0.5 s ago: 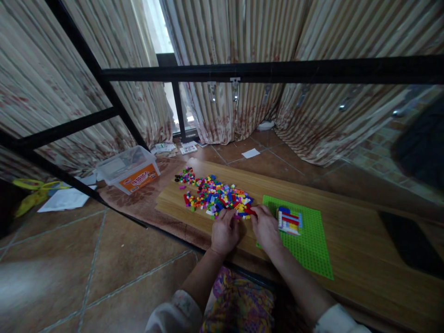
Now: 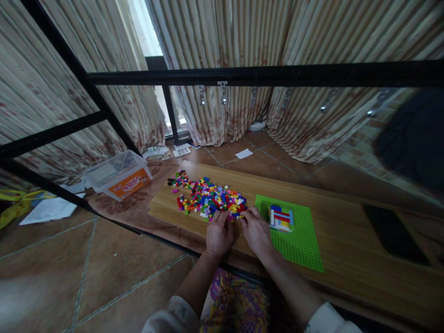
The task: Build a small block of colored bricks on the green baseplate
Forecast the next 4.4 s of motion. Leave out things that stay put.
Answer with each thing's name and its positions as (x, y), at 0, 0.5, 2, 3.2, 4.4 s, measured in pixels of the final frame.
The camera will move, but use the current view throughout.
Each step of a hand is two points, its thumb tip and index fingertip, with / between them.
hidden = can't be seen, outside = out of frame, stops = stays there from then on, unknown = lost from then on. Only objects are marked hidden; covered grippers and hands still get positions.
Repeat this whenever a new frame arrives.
small yellow brick: hidden (238, 220) (286, 220) hidden hidden
right hand: (242, 218)/(239, 217) (240, 224)/(236, 225) (287, 222)/(282, 213) (282, 225)/(279, 225) (280, 222)/(276, 221)

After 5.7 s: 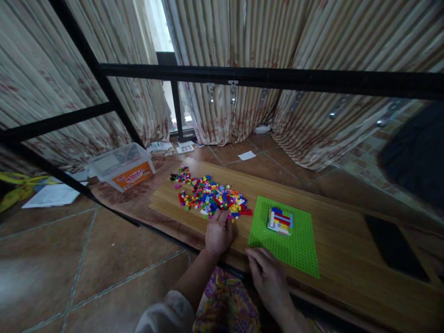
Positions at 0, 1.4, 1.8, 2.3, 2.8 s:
right hand: (251, 256)/(244, 253) (284, 240)/(279, 235) (280, 226)/(276, 222) (277, 226)/(273, 224) (278, 227)/(272, 225)

